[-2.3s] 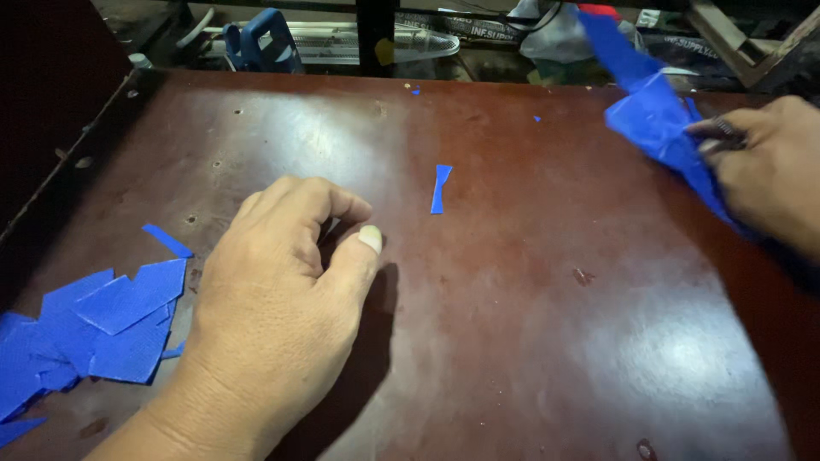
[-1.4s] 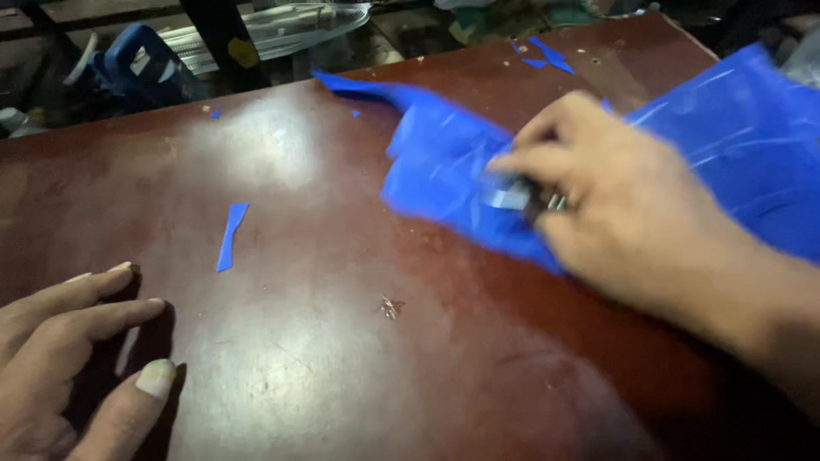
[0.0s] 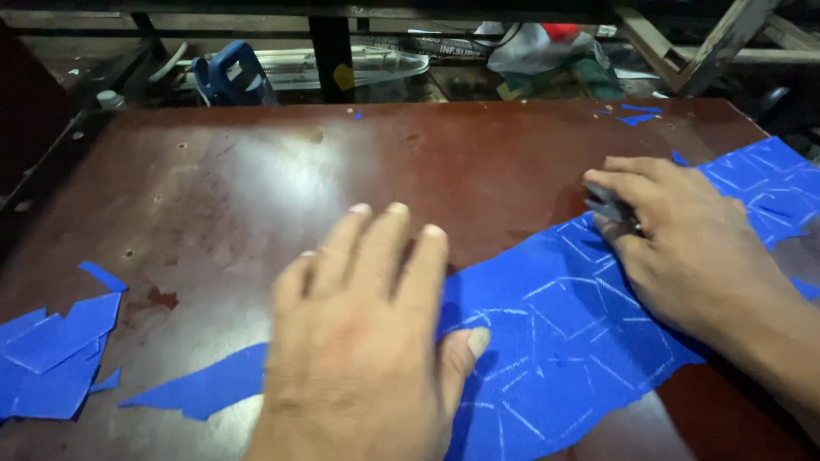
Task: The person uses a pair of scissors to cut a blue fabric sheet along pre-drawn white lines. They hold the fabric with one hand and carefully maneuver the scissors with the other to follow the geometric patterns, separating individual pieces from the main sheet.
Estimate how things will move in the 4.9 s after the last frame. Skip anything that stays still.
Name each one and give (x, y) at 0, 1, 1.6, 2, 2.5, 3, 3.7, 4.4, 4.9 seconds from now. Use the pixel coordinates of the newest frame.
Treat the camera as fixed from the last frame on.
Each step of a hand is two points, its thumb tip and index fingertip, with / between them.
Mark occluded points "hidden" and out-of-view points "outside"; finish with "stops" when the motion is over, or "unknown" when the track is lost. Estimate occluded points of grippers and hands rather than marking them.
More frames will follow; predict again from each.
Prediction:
large blue fabric sheet with white lines: (564, 327) (525, 214) (458, 208) (448, 198) (440, 185) (446, 170) (438, 177) (446, 180) (440, 184)
black snip scissors: (615, 209) (579, 194) (563, 202) (463, 311) (452, 286) (464, 294) (468, 300) (463, 288) (466, 289)
left hand: (481, 345)/(435, 229) (474, 194)/(457, 225) (351, 201)/(355, 203) (307, 157)/(331, 177) (350, 161)/(363, 206) (370, 197)/(366, 226) (380, 211)/(365, 238) (388, 202)/(371, 227) (388, 208)/(377, 238)
right hand: (605, 220)/(588, 182) (530, 180)/(517, 190) (507, 201)/(495, 174) (469, 213)/(419, 245) (443, 203)/(424, 312) (452, 224)/(431, 311) (455, 238)/(407, 260) (441, 233)/(418, 265) (447, 230)/(424, 282)

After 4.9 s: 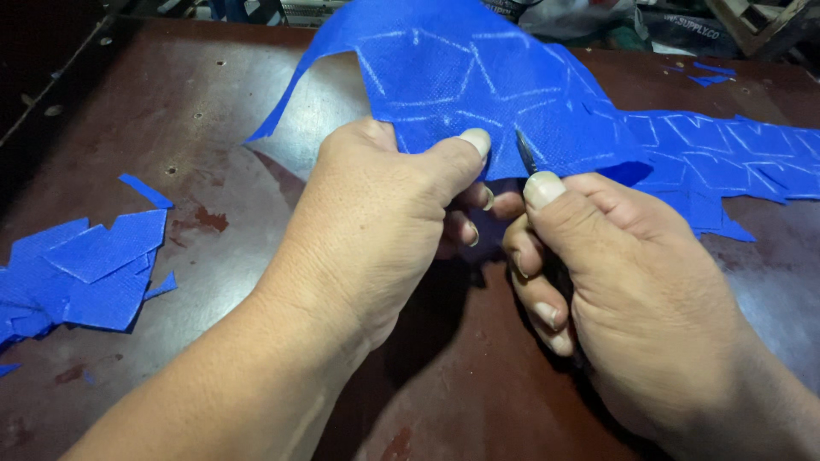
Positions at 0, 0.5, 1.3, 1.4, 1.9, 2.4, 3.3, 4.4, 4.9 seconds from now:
large blue fabric sheet with white lines: (557, 113) (567, 121) (572, 128) (571, 129) (567, 125) (523, 127) (573, 316) (511, 288) (507, 295)
black snip scissors: (548, 241) (555, 242) (556, 246) (556, 247) (555, 245) (694, 73) (560, 229) (537, 225) (538, 226)
left hand: (484, 140)/(475, 171) (498, 150)/(485, 175) (497, 149)/(488, 168) (499, 149)/(489, 174) (487, 147)/(464, 162) (460, 139)/(434, 139) (442, 168)/(435, 171) (454, 166)/(440, 153) (471, 168)/(464, 163)
right hand: (535, 174)/(499, 231) (540, 166)/(529, 269) (542, 171)/(530, 270) (543, 169)/(531, 269) (541, 166)/(523, 268) outside/(707, 36) (532, 208)/(569, 289) (515, 159)/(479, 207) (518, 164)/(481, 211)

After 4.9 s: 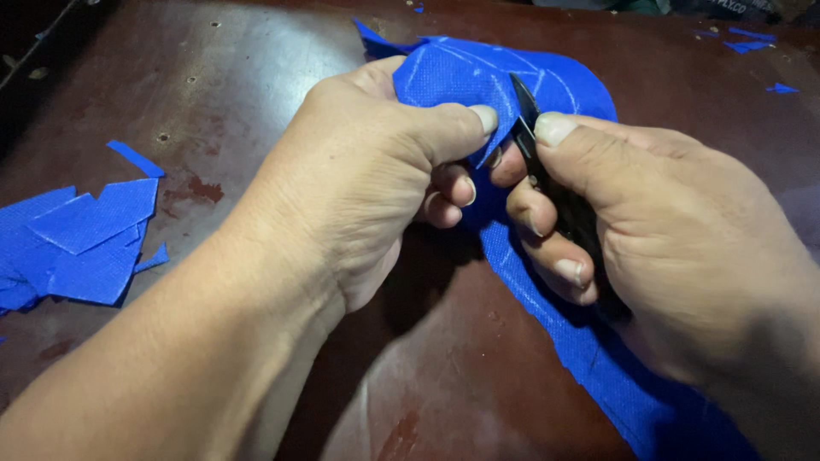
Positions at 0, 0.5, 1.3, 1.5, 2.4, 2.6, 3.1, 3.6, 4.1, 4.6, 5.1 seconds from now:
large blue fabric sheet with white lines: (525, 269) (526, 268) (520, 278) (520, 279) (511, 278) (512, 280) (525, 278) (528, 278) (522, 275) (525, 278) (529, 282)
black snip scissors: (561, 195) (561, 197) (557, 210) (563, 206) (561, 215) (561, 219) (566, 211) (577, 204) (572, 202) (574, 211) (570, 211)
left hand: (489, 127)/(481, 120) (499, 105)/(487, 114) (490, 96)/(466, 103) (481, 108)/(467, 103) (472, 109)/(445, 101) (472, 108)/(422, 101) (484, 117)/(420, 121) (486, 159)/(493, 121) (485, 129)/(459, 128) (511, 82)/(493, 100) (509, 132)/(482, 141)
right hand: (541, 125)/(498, 179) (537, 126)/(500, 182) (545, 128)/(500, 185) (548, 118)/(487, 176) (550, 135)/(501, 197) (543, 131)/(491, 194) (545, 130)/(504, 184) (544, 120)/(515, 190) (541, 133)/(526, 198) (540, 127)/(542, 206) (540, 128)/(543, 218)

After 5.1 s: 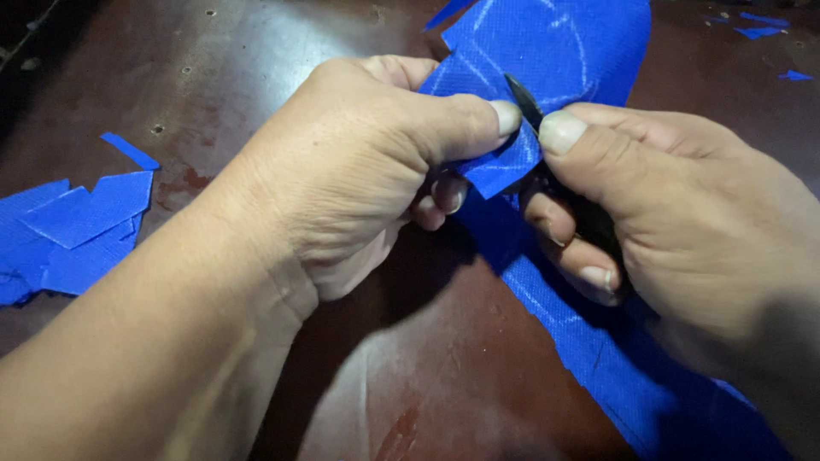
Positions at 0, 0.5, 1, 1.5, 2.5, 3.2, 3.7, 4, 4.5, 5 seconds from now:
large blue fabric sheet with white lines: (532, 275) (530, 268) (523, 232) (521, 241) (532, 249) stops
black snip scissors: (574, 202) (572, 196) (540, 148) (530, 155) (533, 159) (533, 161) (531, 156) (530, 156) (531, 160) (534, 153)
left hand: (511, 121)/(484, 130) (510, 105)/(475, 123) (464, 47)/(474, 57) (453, 49)/(430, 80) (460, 67)/(434, 93) (461, 64)/(434, 90) (463, 67)/(436, 90) (466, 74)/(436, 93) (458, 43)/(434, 89) (466, 63)/(444, 98)
right hand: (543, 117)/(546, 210) (535, 117)/(547, 217) (514, 80)/(513, 156) (499, 81)/(508, 155) (503, 86)/(497, 152) (502, 85)/(503, 151) (503, 85)/(511, 155) (501, 78)/(509, 150) (498, 81)/(514, 161) (508, 73)/(514, 165)

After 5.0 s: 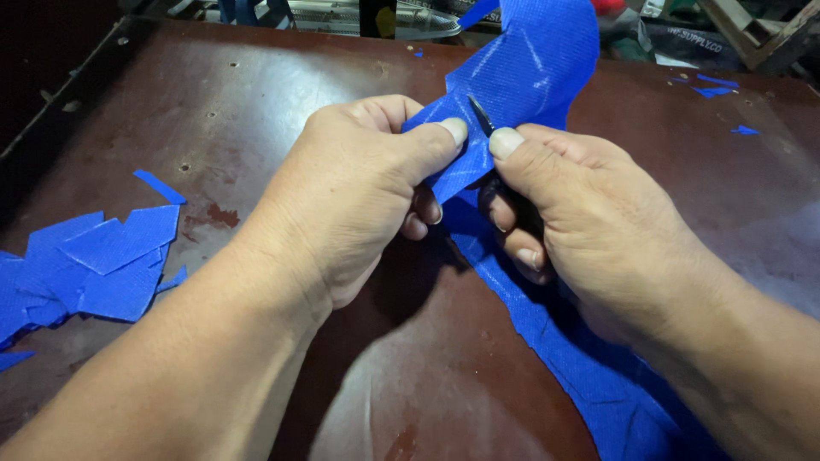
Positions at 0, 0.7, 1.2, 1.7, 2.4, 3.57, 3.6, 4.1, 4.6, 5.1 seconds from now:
large blue fabric sheet with white lines: (519, 284) (518, 286) (519, 288) (519, 285) (519, 287) (520, 289) (520, 289) (535, 298) (546, 308) (536, 300)
black snip scissors: (516, 199) (516, 201) (519, 200) (515, 199) (516, 199) (516, 199) (516, 200) (518, 189) (518, 189) (539, 185)
small blue fabric cutout: hidden hidden hidden hidden hidden (452, 165) (453, 165) (455, 179) (450, 180) (427, 160)
left hand: (460, 124)/(441, 152) (456, 117)/(437, 156) (465, 123)/(456, 157) (457, 108)/(446, 147) (464, 122)/(452, 156) (462, 124)/(456, 134) (463, 123)/(454, 136) (472, 136)/(472, 149) (470, 141)/(454, 142) (443, 123)/(434, 123)
right hand: (494, 132)/(500, 208) (492, 136)/(504, 200) (497, 129)/(502, 205) (492, 135)/(507, 201) (492, 133)/(507, 203) (490, 137)/(496, 201) (489, 136)/(496, 200) (491, 127)/(503, 196) (491, 128)/(518, 182) (526, 112)/(482, 154)

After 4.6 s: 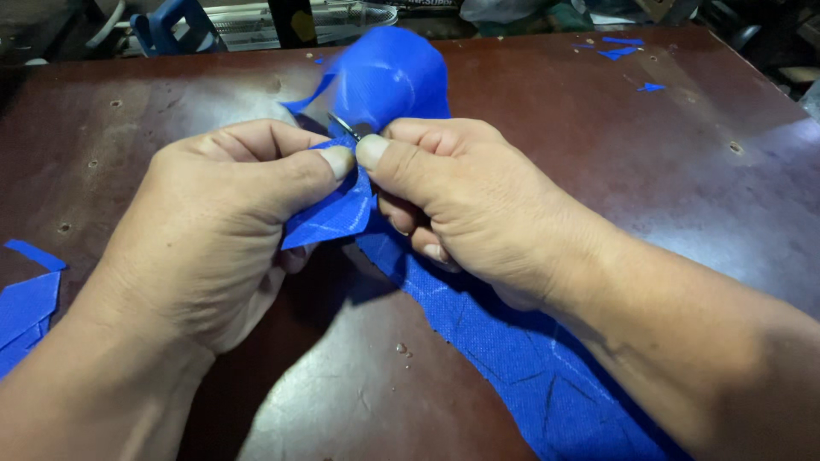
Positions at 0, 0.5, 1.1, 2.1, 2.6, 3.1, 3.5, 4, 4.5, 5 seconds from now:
black snip scissors: (397, 199) (421, 190) (419, 198) (425, 188) (422, 193) (420, 193) (421, 191) (439, 184) (407, 209) (402, 209)
small blue fabric cutout: (333, 199) (305, 182) (312, 174) (329, 152) (333, 131) (334, 130) (323, 136) (291, 133) (312, 151) (314, 153)
left hand: (347, 155)/(327, 160) (313, 142)/(303, 143) (319, 148)/(296, 143) (321, 148)/(298, 141) (313, 131)/(309, 157) (312, 136)/(306, 147) (304, 144)/(293, 133) (303, 146)/(287, 135) (301, 120)/(291, 161) (310, 132)/(299, 165)
right hand: (358, 141)/(393, 193) (387, 119)/(359, 167) (384, 132)/(364, 167) (397, 143)/(377, 141) (395, 143)/(371, 159) (390, 147)/(373, 157) (397, 137)/(374, 158) (418, 108)/(375, 109) (380, 141)/(353, 181) (372, 148)/(356, 191)

